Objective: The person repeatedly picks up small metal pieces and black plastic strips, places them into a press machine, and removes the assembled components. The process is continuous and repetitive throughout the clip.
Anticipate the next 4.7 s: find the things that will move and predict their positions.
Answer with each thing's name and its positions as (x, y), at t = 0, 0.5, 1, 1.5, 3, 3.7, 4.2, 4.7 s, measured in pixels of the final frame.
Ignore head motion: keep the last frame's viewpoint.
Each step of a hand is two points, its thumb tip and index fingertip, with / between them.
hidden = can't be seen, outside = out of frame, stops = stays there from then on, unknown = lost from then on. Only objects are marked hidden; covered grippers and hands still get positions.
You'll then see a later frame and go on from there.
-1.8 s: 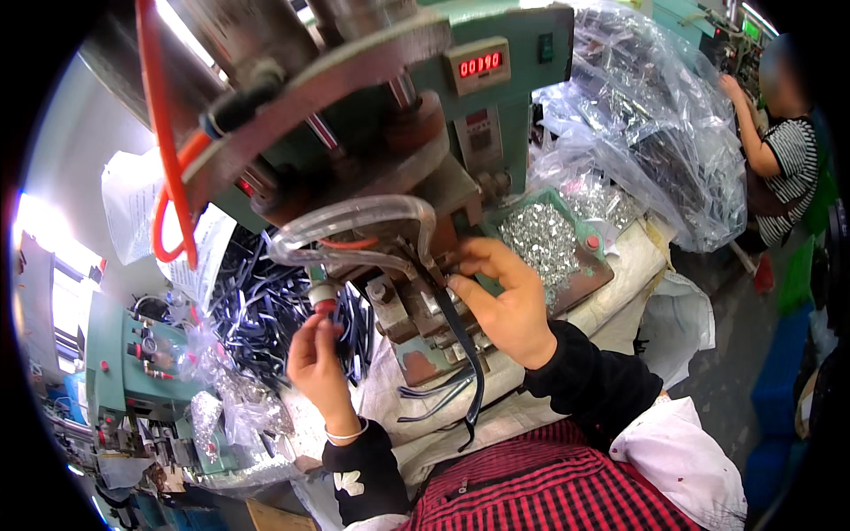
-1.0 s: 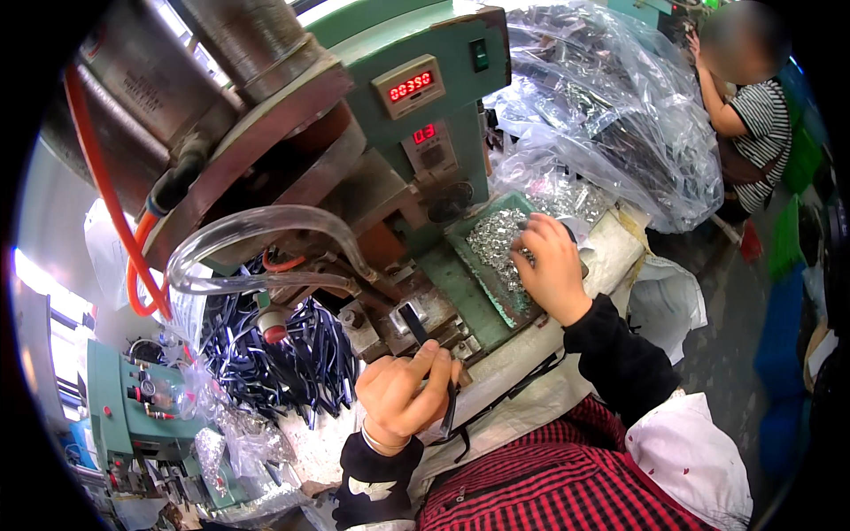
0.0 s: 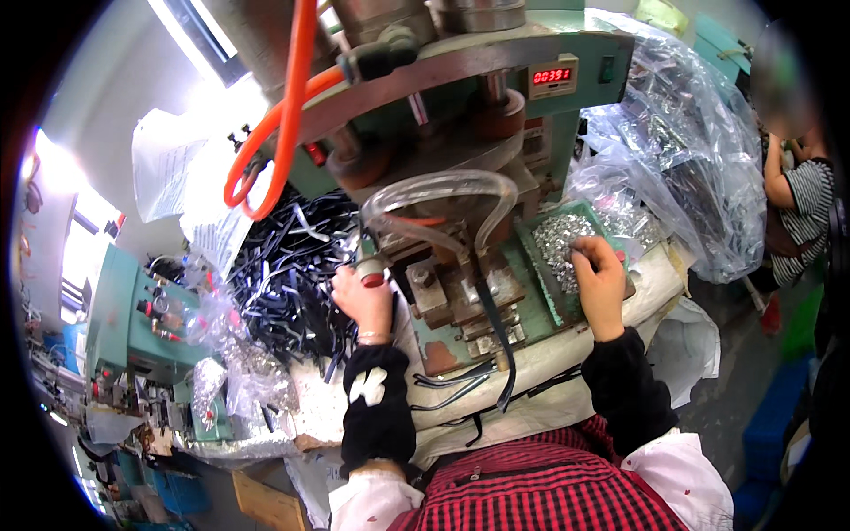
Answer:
black plastic strip: hidden (359, 304) (366, 355) (489, 347) (497, 347) hidden hidden hidden
black plastic strip: hidden hidden hidden hidden hidden (336, 369) (365, 356) (410, 396)
left hand: (375, 270)/(361, 276) (353, 293)/(357, 294) (410, 324)/(400, 318) (504, 337)/(514, 339) (307, 333)/(322, 324) (366, 346)/(358, 335) (378, 349)/(374, 339) (429, 365)/(414, 357)
right hand: (579, 256)/(579, 248) (503, 272)/(506, 246) (500, 321)/(498, 261) (577, 254)/(584, 255) (583, 258)/(586, 253) (528, 289)/(518, 237) unknown

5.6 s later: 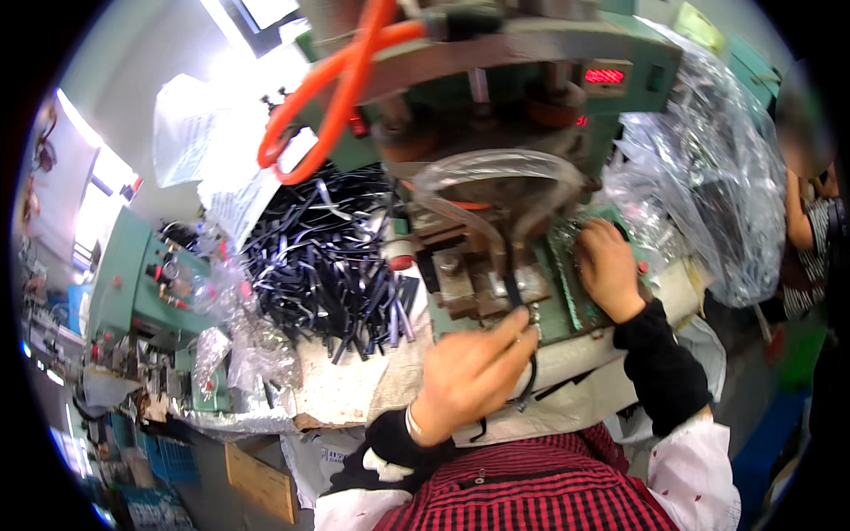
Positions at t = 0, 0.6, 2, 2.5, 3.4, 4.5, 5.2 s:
black plastic strip: hidden hidden hidden hidden (369, 311) (532, 340) (520, 350)
left hand: (514, 348)/(532, 332) (394, 308)/(385, 313) (529, 336)/(536, 334) (386, 352)/(384, 345) (383, 311)/(375, 302) (532, 335)/(540, 331) (349, 290)/(347, 281)
right hand: (583, 249)/(581, 238) (621, 279)/(623, 271) (601, 254)/(608, 250) (597, 259)/(605, 257) (521, 268)/(525, 251) (610, 257)/(618, 254) (639, 282)/(640, 275)

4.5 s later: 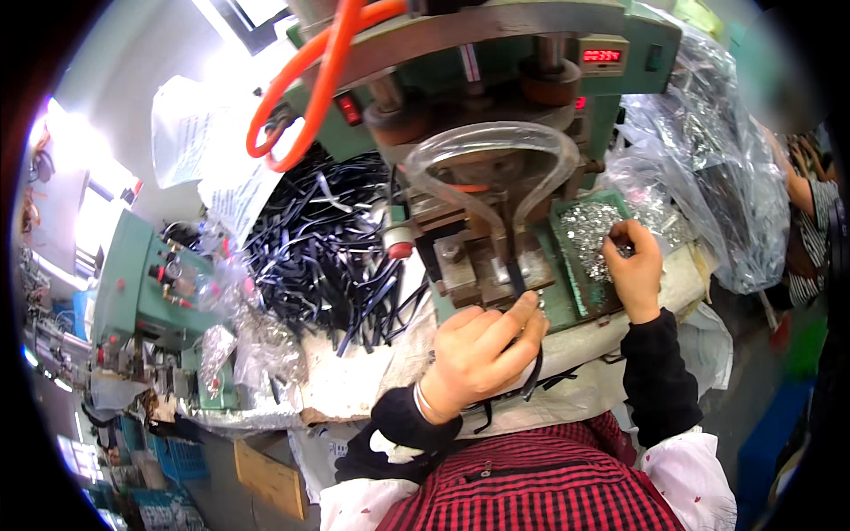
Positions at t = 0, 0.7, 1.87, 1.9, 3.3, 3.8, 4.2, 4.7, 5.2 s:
black plastic strip: hidden hidden hidden hidden (375, 291) (344, 270) (358, 324) (366, 320) (356, 262)
left hand: (532, 324)/(540, 319) (346, 287)/(343, 278) (531, 318)/(537, 317) (532, 317)/(537, 316) (380, 294)/(380, 289) (373, 255)/(365, 243) (381, 319)/(376, 293) (394, 305)/(391, 296) (393, 249)/(384, 236)
right hand: (609, 241)/(617, 238) (640, 266)/(640, 258) (589, 251)/(593, 236) (595, 253)/(599, 240) (595, 229)/(589, 217) (518, 251)/(523, 232) (595, 237)/(600, 235) (557, 253)/(553, 235) (508, 266)/(522, 214)

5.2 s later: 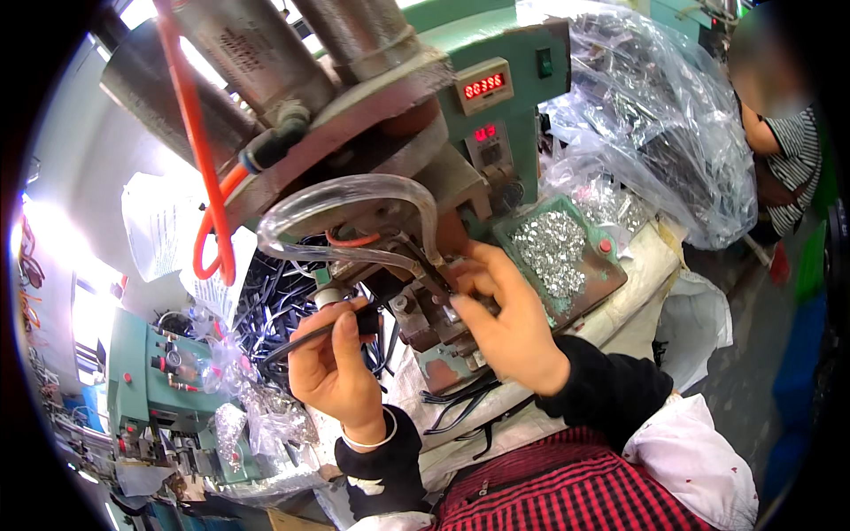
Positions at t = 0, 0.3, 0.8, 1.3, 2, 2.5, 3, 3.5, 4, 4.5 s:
black plastic strip: (323, 331) (488, 358) (495, 357) (500, 356) (500, 356) hidden hidden hidden hidden hidden
black plastic strip: hidden hidden hidden hidden hidden hidden (458, 399) (483, 350) (505, 351) (505, 351)
left hand: (344, 316)/(334, 307) (484, 355)/(488, 349) (486, 361)/(487, 352) (439, 356)/(431, 355) (410, 373)/(402, 367) (308, 343)/(297, 339) (449, 377)/(475, 367) (474, 328)/(499, 332) (401, 400)/(400, 395) (432, 430)/(430, 423)
right hand: (455, 304)/(459, 252) (555, 260)/(559, 250) (536, 263)/(543, 248) (545, 237)/(550, 235) (571, 254)/(570, 247) (448, 302)/(444, 261) (502, 316)/(476, 262) (563, 248)/(568, 245) (562, 254)/(567, 250) (589, 257)/(585, 252)

